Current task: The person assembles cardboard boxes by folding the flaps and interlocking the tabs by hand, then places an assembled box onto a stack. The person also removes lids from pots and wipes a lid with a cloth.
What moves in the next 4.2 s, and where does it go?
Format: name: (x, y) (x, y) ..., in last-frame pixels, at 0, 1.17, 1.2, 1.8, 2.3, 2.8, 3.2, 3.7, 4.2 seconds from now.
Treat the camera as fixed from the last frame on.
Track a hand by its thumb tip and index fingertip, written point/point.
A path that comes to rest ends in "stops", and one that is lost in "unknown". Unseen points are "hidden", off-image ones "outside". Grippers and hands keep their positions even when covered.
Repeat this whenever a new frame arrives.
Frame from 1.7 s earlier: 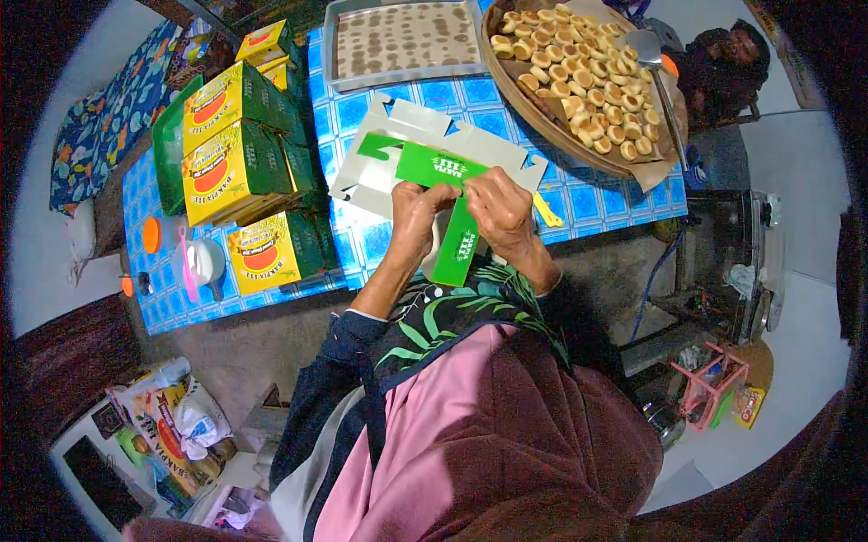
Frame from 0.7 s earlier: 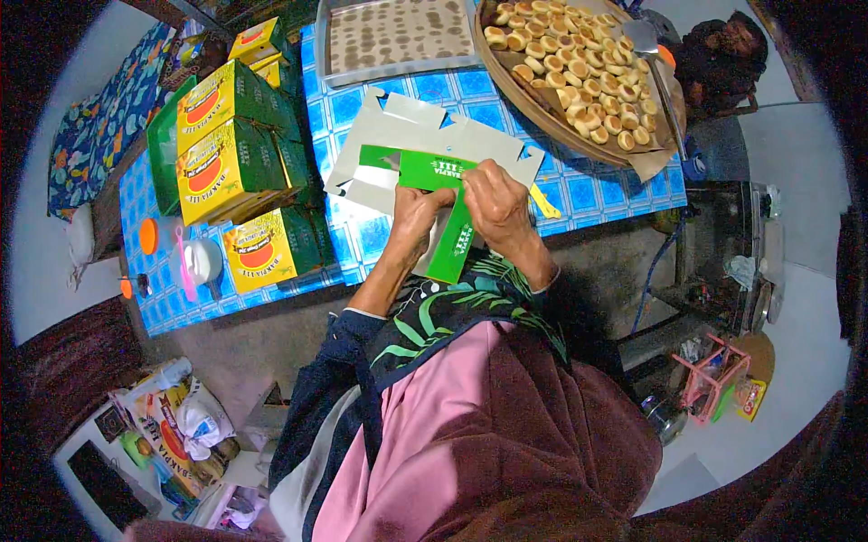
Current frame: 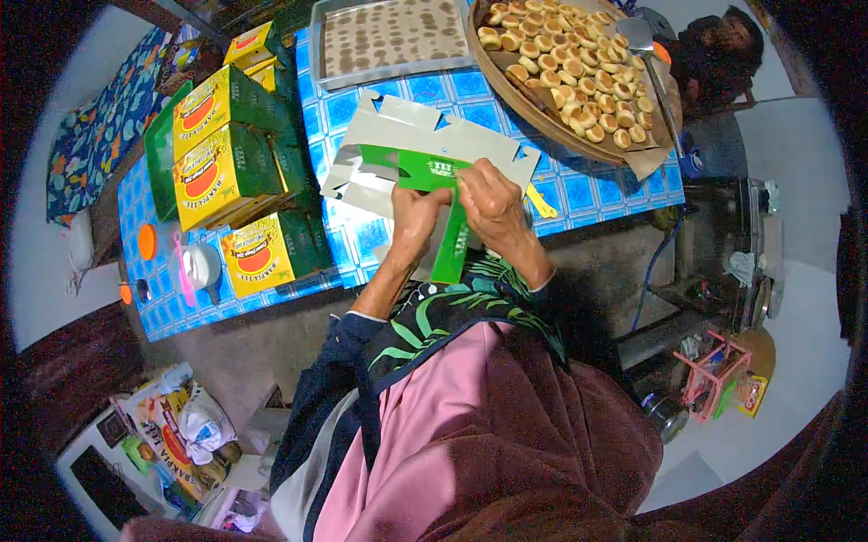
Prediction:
green cardboard box: (434, 192) (425, 190) (423, 191) (424, 188) (430, 185) (418, 186) (415, 182) (421, 183) (430, 190)
left hand: (446, 191)/(446, 180) (425, 181)/(424, 171) (424, 182)/(424, 172) (440, 190)/(440, 186) (441, 190)/(442, 194) (442, 192)/(441, 193) (450, 193)/(450, 192) (450, 196)/(452, 190) (454, 183)/(457, 169)
right hand: (464, 191)/(463, 179) (519, 193)/(526, 174) (505, 197)/(509, 176) (456, 189)/(459, 189) (456, 189)/(460, 189) (459, 196)/(459, 185) (463, 196)/(459, 185) (464, 189)/(463, 179) (458, 198)/(463, 157)

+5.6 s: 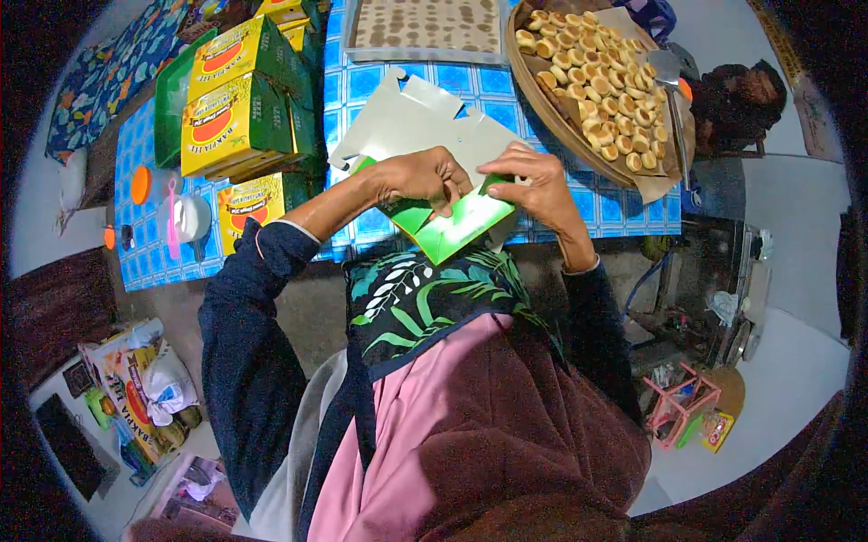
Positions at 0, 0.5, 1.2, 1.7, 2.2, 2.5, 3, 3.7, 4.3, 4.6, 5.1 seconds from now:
green cardboard box: (434, 210) (438, 209) (438, 215) (433, 230) (440, 237) (441, 237) (435, 235) (419, 203) (419, 170) (420, 167) (430, 182)
left hand: (446, 218)/(466, 208) (450, 216)/(463, 208) (447, 219)/(464, 210) (455, 218)/(466, 220) (471, 232)/(477, 237) (474, 241)/(471, 239) (473, 264)/(468, 263) (447, 292)/(470, 279) (471, 160)/(474, 164) (463, 173)/(462, 174) (472, 198)/(474, 193)
right hand: (495, 194)/(486, 174) (488, 203)/(474, 191) (477, 207)/(471, 199) (469, 221)/(471, 215) (479, 230)/(483, 217) (494, 247)/(492, 227) (489, 263)/(488, 245) (509, 192)/(495, 177) (492, 179)/(491, 158) (501, 206)/(493, 191) (481, 205)/(490, 198)

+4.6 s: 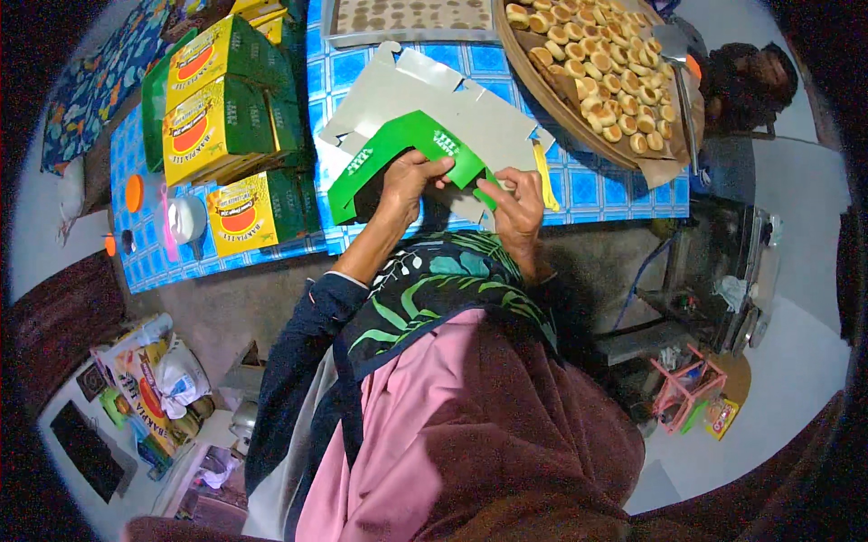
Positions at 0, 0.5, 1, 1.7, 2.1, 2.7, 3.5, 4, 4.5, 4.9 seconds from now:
green cardboard box: (407, 156) (418, 171) (413, 174) (417, 170) (416, 164) (413, 166) (410, 163) (424, 164) (428, 143) (433, 145)
yellow utility knife: (545, 178) (545, 178) (545, 178) (545, 178) (545, 178) (546, 166) (485, 180) (498, 187) (567, 152) (536, 156)
left hand: (453, 160)/(452, 160) (464, 186)/(465, 180) (459, 184)/(461, 179) (459, 181)/(464, 175) (458, 175)/(461, 171) (458, 178)/(458, 172) (450, 182)/(450, 178) (450, 180)/(452, 181) (446, 168)/(450, 172) (453, 172)/(451, 181)
right hand: (495, 193)/(485, 179) (472, 194)/(482, 187) (466, 192)/(480, 193) (467, 188)/(476, 185) (465, 192)/(472, 179) (539, 180)/(548, 172) (509, 201)/(499, 177) (501, 208)/(505, 194) (551, 170)/(565, 148) (525, 172)/(539, 162)

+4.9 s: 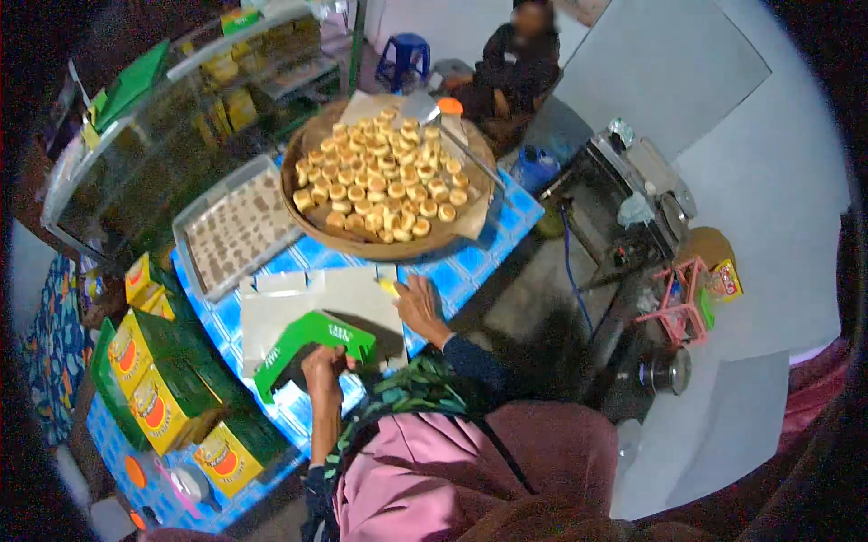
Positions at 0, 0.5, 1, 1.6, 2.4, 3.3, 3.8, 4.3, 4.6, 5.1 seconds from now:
green cardboard box: (312, 341) (306, 341) (320, 357) (328, 353) (320, 354) (319, 349) (322, 341) (315, 356) (331, 353) (321, 357)
yellow utility knife: (391, 289) (408, 292) stops
left hand: (338, 350)/(341, 357) (343, 343)/(347, 343) (353, 345)/(358, 344) (355, 350)/(358, 348) (348, 345)/(354, 354) (347, 345)/(350, 347) (341, 379)/(338, 358) (341, 386)/(340, 381) (347, 394)/(346, 386) (339, 393)/(335, 384)
right hand: (396, 304)/(399, 289) (372, 356)/(366, 343) (366, 347)/(370, 346) (368, 352)/(370, 346) (368, 353)/(368, 347) (362, 341)/(361, 333) (349, 349)/(341, 333) (355, 364)/(334, 353) (359, 361)/(356, 355) (350, 378)/(339, 370)

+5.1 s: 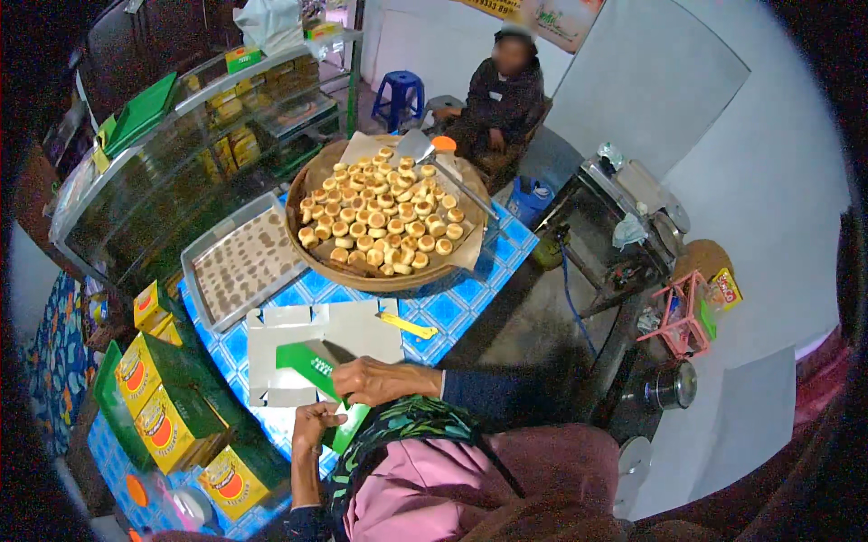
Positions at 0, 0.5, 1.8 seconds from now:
right hand: (354, 405)/(343, 398) (352, 405)/(340, 403) (350, 423)/(343, 417)

